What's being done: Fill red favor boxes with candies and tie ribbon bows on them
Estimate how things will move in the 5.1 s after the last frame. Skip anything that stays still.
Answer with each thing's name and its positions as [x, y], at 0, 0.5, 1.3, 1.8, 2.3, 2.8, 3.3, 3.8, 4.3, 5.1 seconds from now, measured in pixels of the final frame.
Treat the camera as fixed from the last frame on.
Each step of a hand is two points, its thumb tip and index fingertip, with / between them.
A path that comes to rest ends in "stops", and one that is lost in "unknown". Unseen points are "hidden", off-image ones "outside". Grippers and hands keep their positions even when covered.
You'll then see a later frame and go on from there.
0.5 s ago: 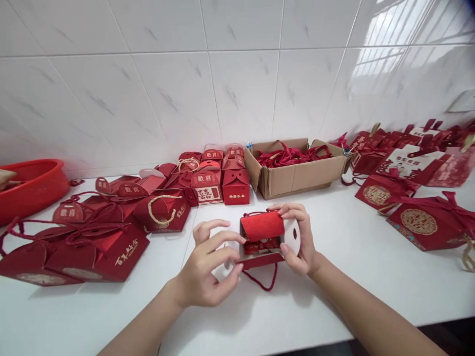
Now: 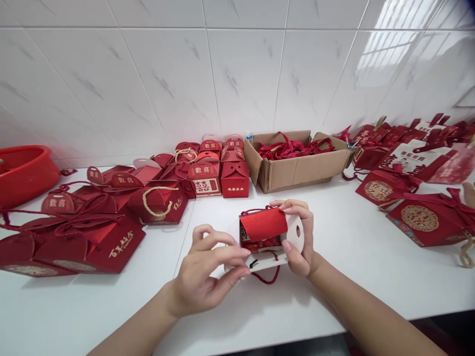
red favor box with cord handles: [265, 238] [268, 247] [273, 250] [257, 241] [258, 241] [268, 238] [269, 238] [246, 235] [248, 240] [250, 244]
left hand: [243, 263]/[246, 257] [261, 308]/[258, 226] [271, 298]/[257, 239] [254, 259]/[243, 226] [260, 269]/[275, 237] [262, 269]/[259, 268] [265, 280]/[267, 280] [231, 227]/[233, 224] [240, 240]/[240, 214] [239, 235]/[230, 214]
right hand: [285, 240]/[284, 213] [293, 243]/[288, 214] [293, 243]/[283, 216] [261, 224]/[251, 206] [262, 221]/[249, 216] [271, 214]/[260, 212] [275, 211]/[261, 208] [268, 216]/[255, 222] [267, 227]/[272, 229] [257, 239]/[256, 210]

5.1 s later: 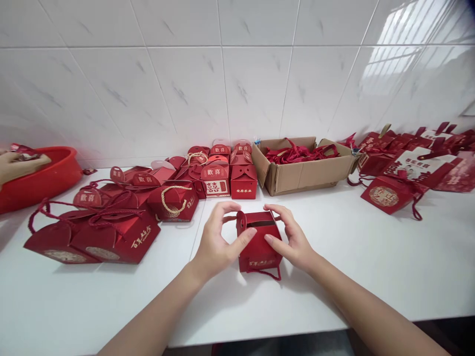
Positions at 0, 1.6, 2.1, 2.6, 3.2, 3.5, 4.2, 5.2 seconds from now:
red favor box with cord handles: [259, 240] [311, 203] stops
red favor box with cord handles: [119, 237] hidden [257, 231] [257, 230] [255, 242] [261, 257] [260, 269] [258, 265]
right hand: [266, 235]/[266, 208] [285, 212]/[285, 196] [271, 227]/[270, 200] [274, 223]/[276, 216] [271, 249]/[269, 241] [279, 293]/[261, 229] [284, 297]/[289, 249] [281, 306]/[276, 241]

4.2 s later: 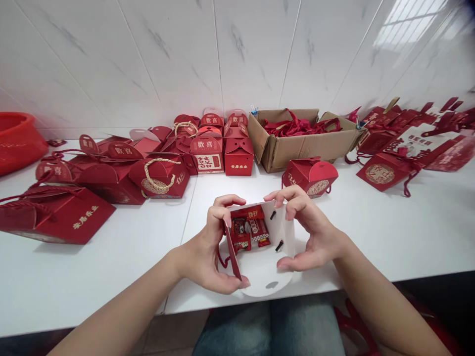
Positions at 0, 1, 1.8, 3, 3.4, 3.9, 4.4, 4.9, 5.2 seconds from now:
red favor box with cord handles: [256, 244] [254, 240] [252, 240] [242, 238] [243, 229] stops
red and black wrapped candy: hidden hidden hidden hidden hidden [248, 219] [309, 204] [296, 209] [301, 219]
left hand: [245, 282]/[236, 228] [240, 275]/[231, 215] [234, 273]/[231, 217] [227, 263]/[236, 191] [226, 257]/[233, 189] [228, 258]/[233, 187] [225, 258]/[233, 187] [227, 254]/[231, 187] [228, 254]/[231, 187]
right hand: [281, 270]/[288, 225] [277, 278]/[277, 216] [273, 275]/[267, 216] unknown

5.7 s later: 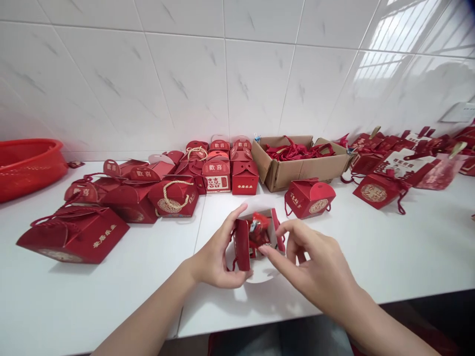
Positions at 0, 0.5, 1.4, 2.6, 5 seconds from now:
red and black wrapped candy: [259, 231] [259, 248] hidden [321, 207] [385, 202]
left hand: [245, 273]/[246, 206] [246, 271]/[248, 209] [251, 274]/[253, 210] [249, 259]/[249, 206] [248, 258]/[248, 206]
right hand: [272, 249]/[282, 248] [276, 218]/[271, 193] [267, 260]/[269, 272] [313, 211]/[313, 216] [365, 204]/[375, 201]

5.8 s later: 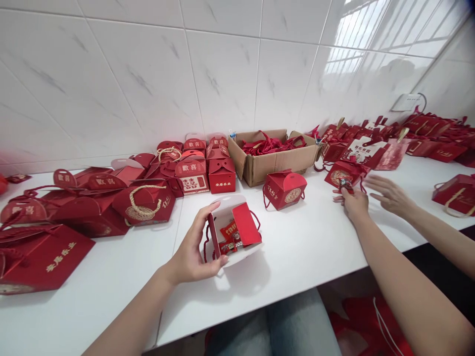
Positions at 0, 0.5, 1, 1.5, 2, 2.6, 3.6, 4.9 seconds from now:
left hand: [225, 256]/[219, 205] [225, 256]/[219, 206] [224, 269]/[217, 208] [225, 272]/[220, 209] [226, 268]/[220, 208] [227, 262]/[219, 205] [227, 258]/[217, 204] [231, 266]/[216, 208]

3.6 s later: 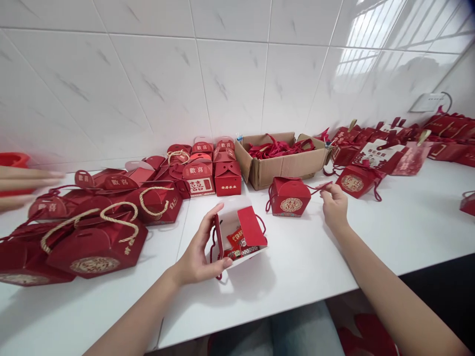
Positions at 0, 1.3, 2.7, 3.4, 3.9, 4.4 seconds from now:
left hand: [230, 263]/[222, 208] [234, 272]/[220, 211] [222, 267]/[221, 210] [227, 243]/[227, 210] [217, 221]/[209, 204] [226, 242]/[226, 210]
right hand: [321, 191]/[318, 188] [259, 199]/[262, 180] [272, 226]/[256, 205] [245, 230]/[251, 188] [249, 220]/[245, 197] [243, 226]/[245, 198]

